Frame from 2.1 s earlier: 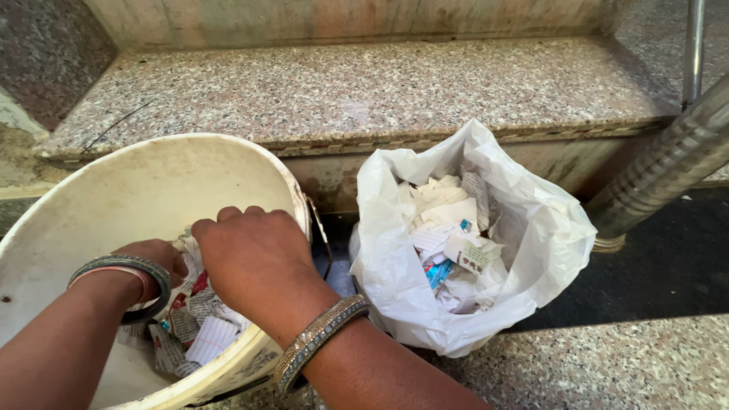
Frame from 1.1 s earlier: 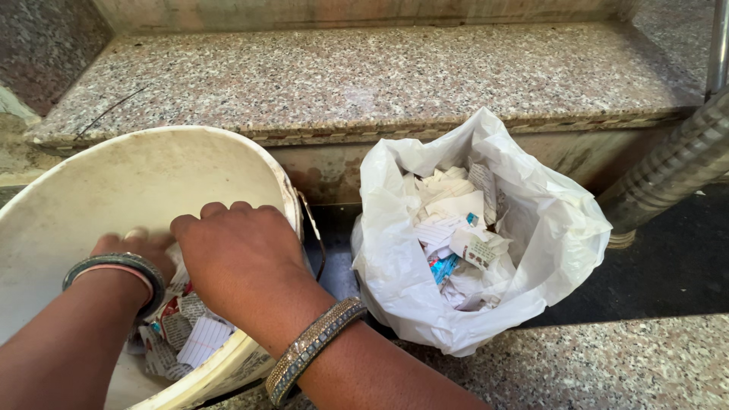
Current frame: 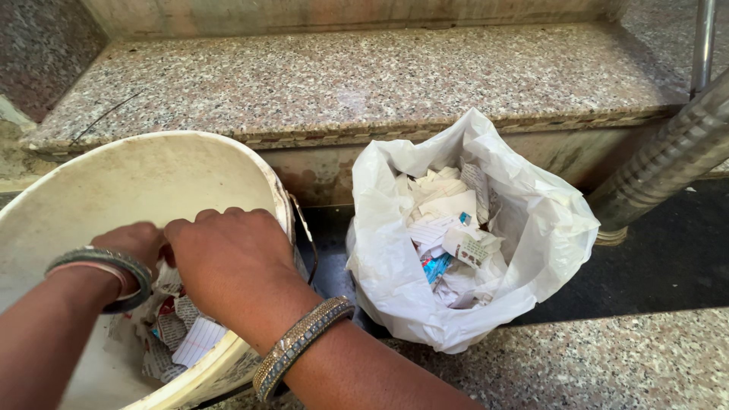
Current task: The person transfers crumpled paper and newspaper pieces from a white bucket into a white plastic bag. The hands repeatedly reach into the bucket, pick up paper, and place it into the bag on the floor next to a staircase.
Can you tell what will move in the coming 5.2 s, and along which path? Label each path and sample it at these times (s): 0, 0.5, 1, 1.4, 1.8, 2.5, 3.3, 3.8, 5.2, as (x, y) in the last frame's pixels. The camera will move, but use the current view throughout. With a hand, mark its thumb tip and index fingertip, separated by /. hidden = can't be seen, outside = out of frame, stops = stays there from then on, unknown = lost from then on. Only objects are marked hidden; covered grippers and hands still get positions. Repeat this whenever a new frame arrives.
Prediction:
beige newspaper piece with red print: (163, 273) (134, 271) (226, 201) (358, 191) (435, 185) (425, 209) (432, 203) stops
left hand: (154, 259)/(169, 259) (154, 215)/(143, 199) (210, 154)/(204, 133) (339, 143)/(340, 135) (408, 174)/(425, 170) (445, 277)/(433, 235) (422, 234)/(417, 223) (289, 157)/(292, 144) (218, 270)/(218, 259)
right hand: (198, 261)/(186, 254) (172, 274)/(158, 190) (235, 174)/(242, 139) (368, 150)/(369, 149) (462, 172)/(446, 157) (446, 248)/(434, 216) (437, 234)/(429, 192) (304, 167)/(286, 93) (188, 238)/(162, 188)

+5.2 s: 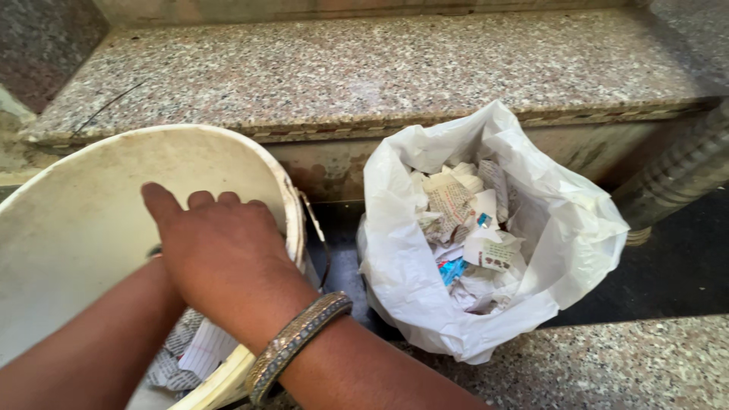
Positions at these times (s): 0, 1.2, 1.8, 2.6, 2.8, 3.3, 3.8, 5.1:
beige printed paper scrap: hidden (257, 176) (457, 206) (454, 209) (456, 201) stops
left hand: (221, 267)/(221, 256) (247, 157)/(256, 156) (447, 250)/(453, 235) (440, 301)/(438, 276) (442, 292)/(442, 272) (439, 269)/(447, 243) (275, 201)/(280, 137) (189, 296)/(186, 284)
right hand: (185, 240)/(156, 185) (276, 174)/(241, 103) (466, 234)/(453, 186) (443, 284)/(431, 250) (451, 280)/(439, 246) (453, 241)/(440, 203) (284, 196)/(259, 107) (178, 286)/(173, 277)

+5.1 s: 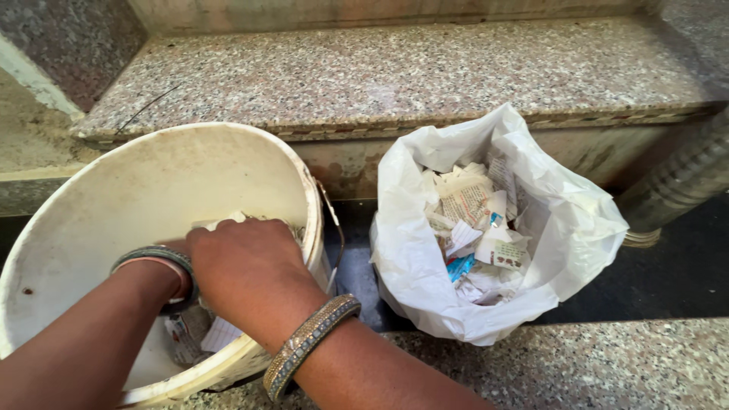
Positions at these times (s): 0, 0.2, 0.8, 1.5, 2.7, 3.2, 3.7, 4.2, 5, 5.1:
crumpled black-and-white newspaper piece: hidden hidden (157, 207) (196, 240) hidden hidden (477, 225) (501, 249) (504, 242) (504, 242)
left hand: (217, 282)/(214, 271) (203, 253)/(202, 240) (129, 160)/(140, 143) (187, 213)/(201, 189) (459, 242)/(453, 190) (445, 276)/(448, 241) (457, 278)/(450, 242) (449, 296)/(445, 268) (452, 245)/(437, 200) (445, 239)/(405, 172)
right hand: (216, 265)/(210, 258) (209, 257)/(192, 226) (180, 267)/(194, 150) (221, 218)/(208, 161) (462, 233)/(467, 177) (451, 275)/(447, 232) (449, 275)/(447, 230) (460, 279)/(467, 223) (468, 263)/(460, 238) (479, 245)/(472, 219)

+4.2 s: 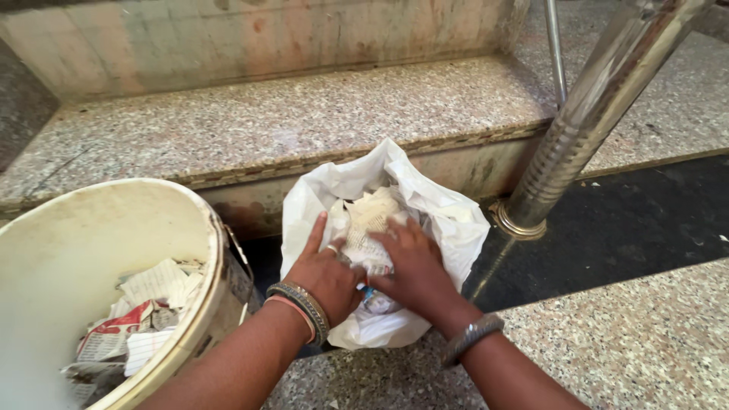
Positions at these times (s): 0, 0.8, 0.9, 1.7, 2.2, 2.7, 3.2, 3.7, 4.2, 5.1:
white plastic bag: (383, 245) (383, 245) (383, 245) (405, 211) (400, 219) (400, 250) (403, 246) (405, 234) (406, 199) (394, 234)
left hand: (357, 298)/(355, 276) (352, 254)/(338, 219) (348, 250)/(309, 198) (308, 167)/(302, 135) (326, 182)/(313, 143) (349, 211)/(300, 197) (310, 157)/(311, 135) (325, 197)/(310, 158) (291, 94)/(296, 100) (286, 193)/(285, 209)
right hand: (370, 284)/(370, 234) (371, 267)/(364, 248) (372, 250)/(365, 230) (459, 150)/(450, 133) (463, 175)/(441, 161) (443, 210)/(481, 191) (450, 177)/(458, 160) (459, 166)/(463, 163) (462, 86)/(458, 77) (489, 179)/(470, 186)

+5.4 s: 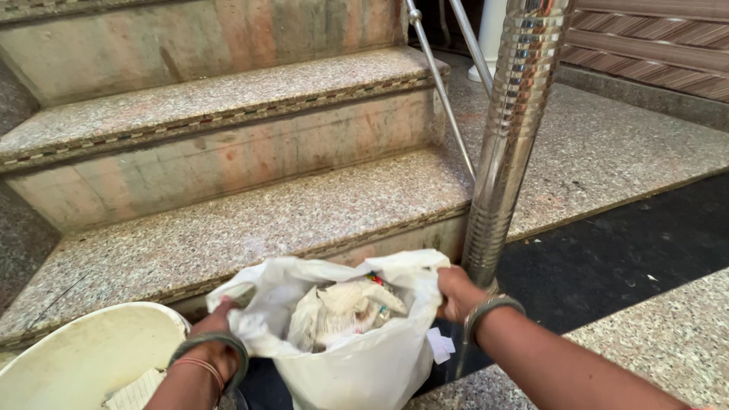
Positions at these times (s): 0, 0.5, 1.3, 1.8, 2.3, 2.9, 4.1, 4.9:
white plastic bag: (345, 328) (340, 333) (342, 330) (336, 331) (339, 331) (340, 334) (339, 334) (327, 336)
left hand: (231, 297)/(237, 304) (293, 318)/(276, 300) (263, 305)/(251, 274) (270, 297)/(257, 273) (257, 282)/(255, 275) (285, 348)/(259, 297) (345, 406)/(316, 329) (268, 396)/(281, 380)
right hand: (426, 268)/(422, 263) (351, 277)/(349, 228) (396, 262)/(389, 260) (393, 257)/(403, 243) (393, 244)/(387, 243) (390, 297)/(398, 253) (400, 318)/(392, 301) (408, 298)/(396, 303)

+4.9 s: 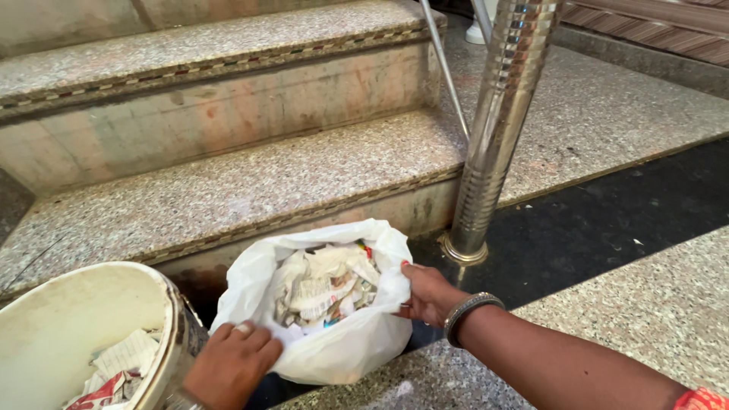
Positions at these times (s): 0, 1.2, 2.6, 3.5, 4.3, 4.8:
white plastic bag: (321, 302) (298, 310) stops
left hand: (259, 357)/(273, 342) (442, 268)/(444, 229) (460, 310)/(463, 301) (402, 207)/(381, 169) (323, 301)/(321, 271) (283, 289)/(298, 253)
right hand: (402, 264)/(390, 269) (440, 247)/(445, 212) (478, 318)/(467, 289) (386, 198)/(385, 169) (320, 306)/(318, 262) (297, 279)/(295, 238)

